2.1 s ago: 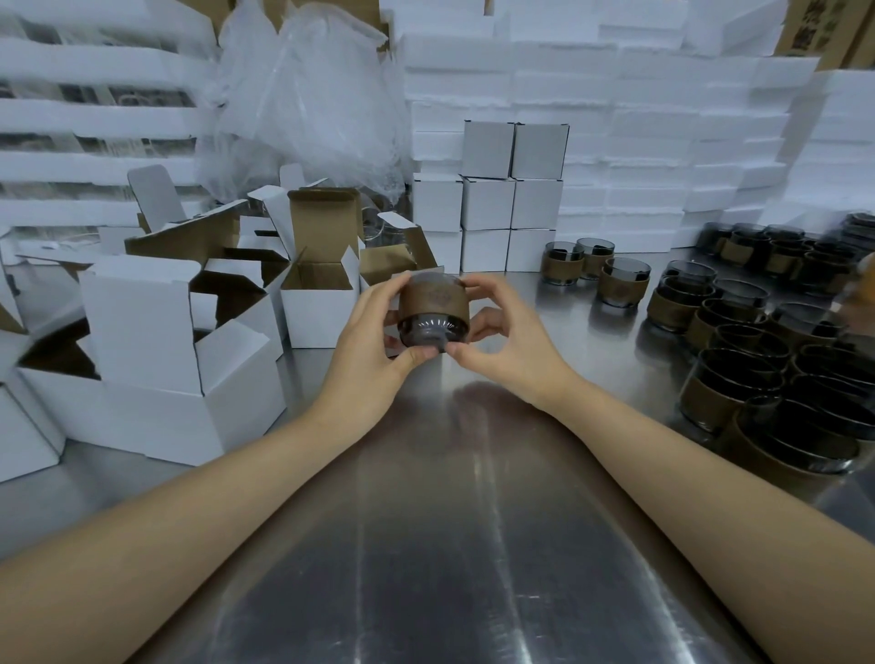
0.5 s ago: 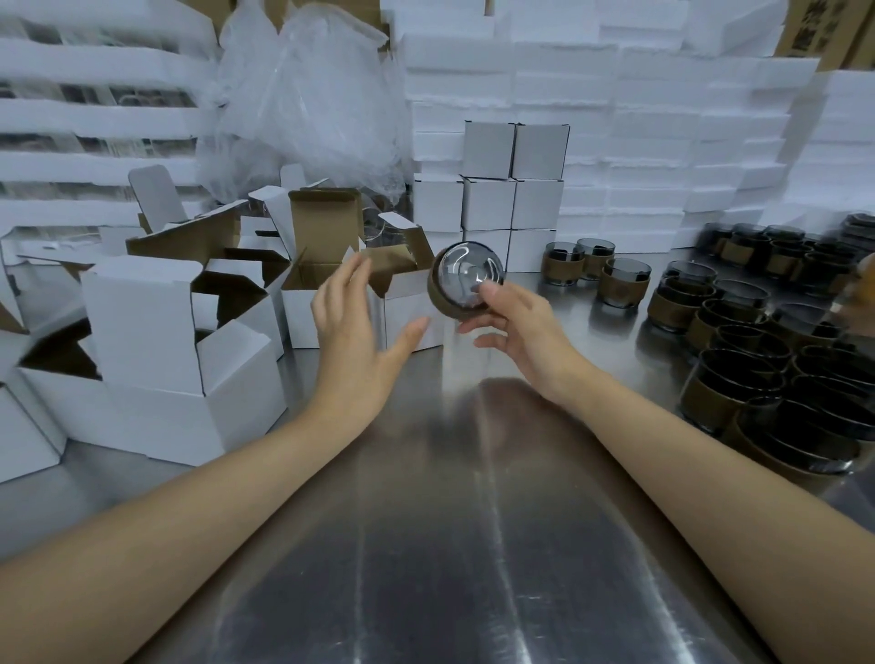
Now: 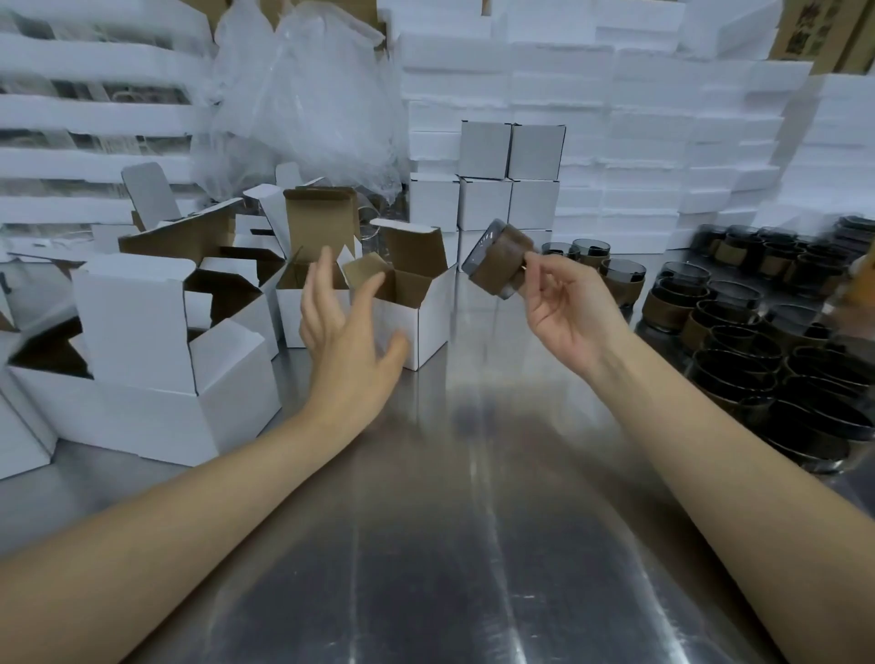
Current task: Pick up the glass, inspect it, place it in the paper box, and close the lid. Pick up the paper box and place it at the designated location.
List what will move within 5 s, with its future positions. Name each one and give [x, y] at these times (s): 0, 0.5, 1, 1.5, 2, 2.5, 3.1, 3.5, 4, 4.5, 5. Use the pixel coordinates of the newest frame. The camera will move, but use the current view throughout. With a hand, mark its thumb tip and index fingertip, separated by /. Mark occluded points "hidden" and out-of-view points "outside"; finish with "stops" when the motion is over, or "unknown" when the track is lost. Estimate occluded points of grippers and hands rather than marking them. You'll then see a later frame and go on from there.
smoked glass with brown sleeve: [498, 259] [478, 252] [458, 275] [452, 309] [464, 320] [464, 320] hidden hidden hidden hidden hidden
small white paper box: [407, 308] [432, 316] [454, 333] [456, 340] [460, 351] [458, 353] [454, 350] [448, 349] [455, 326] [470, 292] [448, 189]
left hand: [396, 327]/[386, 274] [403, 336]/[398, 282] [430, 359]/[449, 315] [446, 364]/[464, 311] [449, 361]/[456, 300] [453, 354]/[464, 324] [444, 344]/[423, 281] [444, 332]/[453, 295] [421, 355]/[407, 288] [417, 350]/[407, 292] [414, 348]/[413, 300]
right hand: [521, 261]/[528, 252] [510, 237]/[502, 220] [473, 262]/[472, 240] [479, 298]/[464, 305] [497, 305]/[465, 274] [482, 303]/[481, 249] [459, 302]/[443, 291] [450, 324]/[429, 305] [467, 309]/[468, 283] [434, 312]/[476, 269] [424, 194]/[470, 181]

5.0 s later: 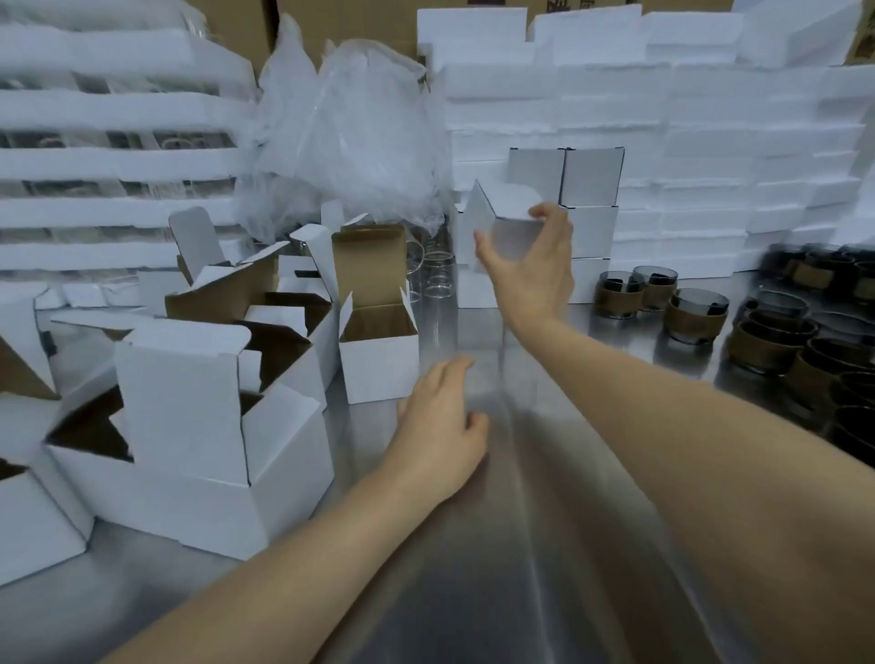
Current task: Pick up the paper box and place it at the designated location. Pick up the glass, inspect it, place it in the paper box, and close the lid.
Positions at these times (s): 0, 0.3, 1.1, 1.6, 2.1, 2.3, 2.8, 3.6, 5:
small white paper box: [506, 222] [478, 174] [484, 180] stops
small white paper box: [379, 352] [379, 352] [379, 352] [393, 351] [419, 354] [462, 374] [482, 375] [500, 368] [493, 374]
smoked glass with brown sleeve: [696, 316] [696, 316] [696, 316] [696, 316] [696, 316] [696, 316] [696, 316] [696, 316] [592, 334]
left hand: [476, 401]/[472, 345] [475, 398]/[474, 344] [472, 395]/[476, 350] [461, 370]/[456, 328] [432, 367]/[400, 309] [453, 378]/[420, 308] [488, 383]/[444, 304] [495, 401]/[459, 337] [497, 382]/[450, 322]
right hand: [480, 229]/[529, 212] [456, 179]/[496, 157] [485, 274]/[493, 217] [518, 361]/[515, 327] [514, 364]/[490, 334] [500, 372]/[482, 328] [519, 342]/[529, 287] [550, 331]/[516, 336] [588, 337]/[587, 339]

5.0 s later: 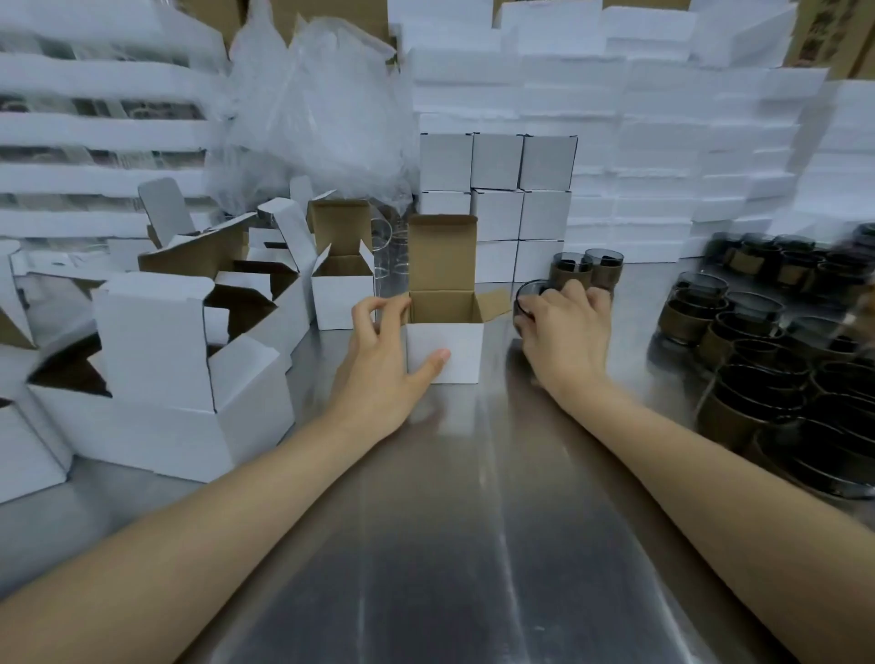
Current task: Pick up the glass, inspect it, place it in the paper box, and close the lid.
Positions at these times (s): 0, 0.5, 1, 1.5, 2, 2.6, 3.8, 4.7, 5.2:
small white paper box: [444, 340] [430, 330] [423, 329] [395, 317] stops
smoked glass with brown sleeve: [536, 307] [491, 334] [494, 323] [477, 318] [456, 323] [471, 324] [474, 333] [468, 327] [464, 325]
left hand: [445, 345]/[406, 291] [412, 343]/[360, 281] [441, 371]/[454, 287] [454, 375]/[439, 287] [456, 377]/[448, 305] [455, 373]/[439, 279] [449, 363]/[445, 300] [444, 352]/[434, 298] [463, 341]/[439, 282]
right hand: [533, 309]/[533, 312] [485, 367]/[487, 318] [478, 343]/[496, 283] [451, 356]/[486, 267] [456, 352]/[475, 274] [460, 353]/[478, 293] [450, 374]/[467, 318] [465, 362]/[476, 289] [467, 342]/[469, 333]

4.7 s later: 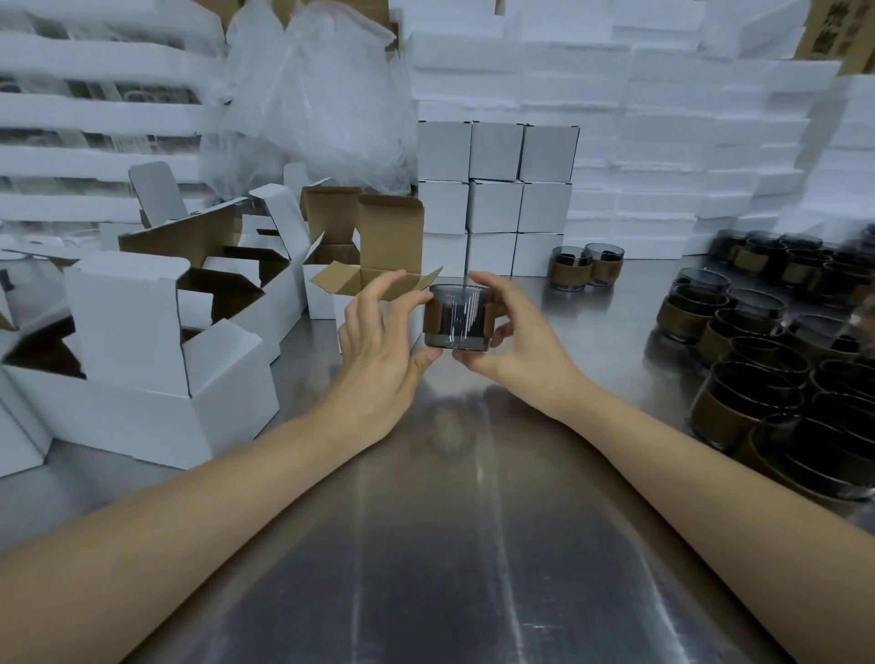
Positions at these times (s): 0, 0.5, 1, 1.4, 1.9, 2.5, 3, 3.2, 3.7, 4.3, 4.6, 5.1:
small white paper box: [376, 301] [376, 301] [376, 301] [376, 301] [376, 301] [376, 301] [376, 301] [376, 301] [376, 301] [376, 301] [376, 301] [423, 326]
smoked glass with brown sleeve: [458, 318] [452, 315] [444, 312] [451, 300] [459, 333] [459, 333] [433, 324] [429, 336] [439, 328] [436, 336] [447, 320] [489, 269]
left hand: [433, 342]/[424, 287] [451, 330]/[429, 270] [445, 327]/[420, 282] [431, 322]/[427, 313] [447, 341]/[424, 342] [467, 366]/[437, 341] [450, 356]/[412, 306] [438, 353]/[411, 302] [446, 356]/[426, 281] [453, 333]/[428, 319] [381, 309]/[346, 267] [432, 335]/[403, 298]
right hand: [455, 353]/[468, 279] [455, 332]/[459, 323] [440, 359]/[444, 317] [454, 335]/[455, 304] [471, 314]/[455, 319] [491, 295]/[481, 282] [455, 312]/[427, 307] [448, 331]/[421, 315] [459, 319]/[426, 308] [454, 329]/[429, 308] [468, 310]/[456, 297] [509, 264]/[512, 256]

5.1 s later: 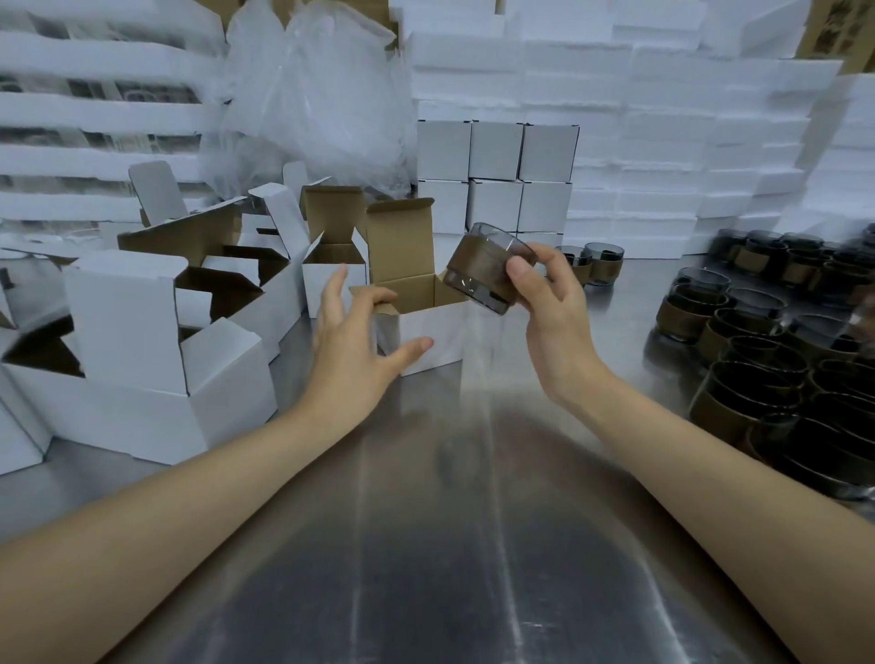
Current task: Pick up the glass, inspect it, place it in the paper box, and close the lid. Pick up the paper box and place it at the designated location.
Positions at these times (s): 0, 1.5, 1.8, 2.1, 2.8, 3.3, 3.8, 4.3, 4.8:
small white paper box: [421, 324] [452, 344] [450, 350] [445, 353] [443, 356] [442, 354] [442, 352] [439, 328] [457, 311]
smoked glass with brown sleeve: [488, 268] [451, 316] [451, 316] [451, 316] hidden hidden hidden hidden hidden
left hand: [431, 334]/[402, 297] [434, 343]/[436, 288] [445, 336]/[447, 307] [437, 334]/[428, 297] [414, 311]/[437, 302] [406, 306]/[431, 304] [418, 316]/[436, 312] [375, 302]/[396, 305] [369, 308]/[400, 321]
right hand: [508, 264]/[510, 255] [477, 296]/[469, 290] [475, 308]/[501, 237] [474, 309]/[471, 284] [466, 321]/[445, 303] [477, 319]/[445, 303] [464, 320]/[443, 309] [463, 326]/[454, 296] [483, 325]/[462, 327]

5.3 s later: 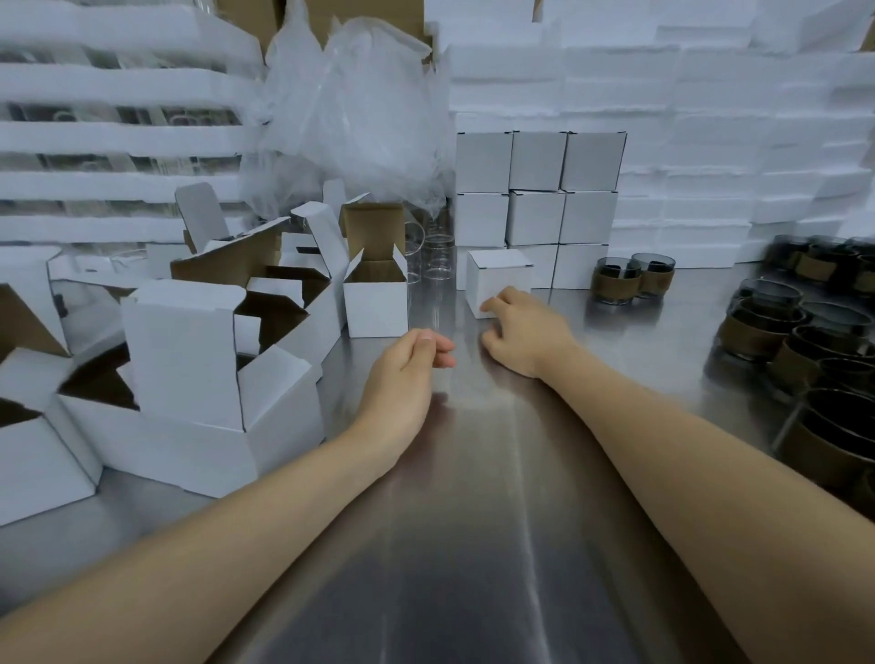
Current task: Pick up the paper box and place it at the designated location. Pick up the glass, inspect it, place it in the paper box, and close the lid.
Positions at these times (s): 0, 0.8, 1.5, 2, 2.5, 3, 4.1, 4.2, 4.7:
small white paper box: [498, 282] [520, 276] stops
small white paper box: [376, 296] [376, 296] [483, 351] [491, 354] [489, 352] [484, 360] [491, 378] stops
left hand: [420, 330]/[451, 347] [423, 334]/[455, 348] [454, 331]/[423, 293] [481, 347]/[454, 286] [484, 380]/[467, 307] [484, 383]/[450, 293] [509, 385]/[456, 292] [508, 386]/[467, 305] [513, 388]/[458, 317]
right hand: [489, 325]/[485, 302] [395, 302]/[383, 251] [530, 360]/[502, 329] [539, 359]/[518, 272] [528, 357]/[510, 302] [471, 370]/[509, 334] [483, 378]/[494, 305] stops

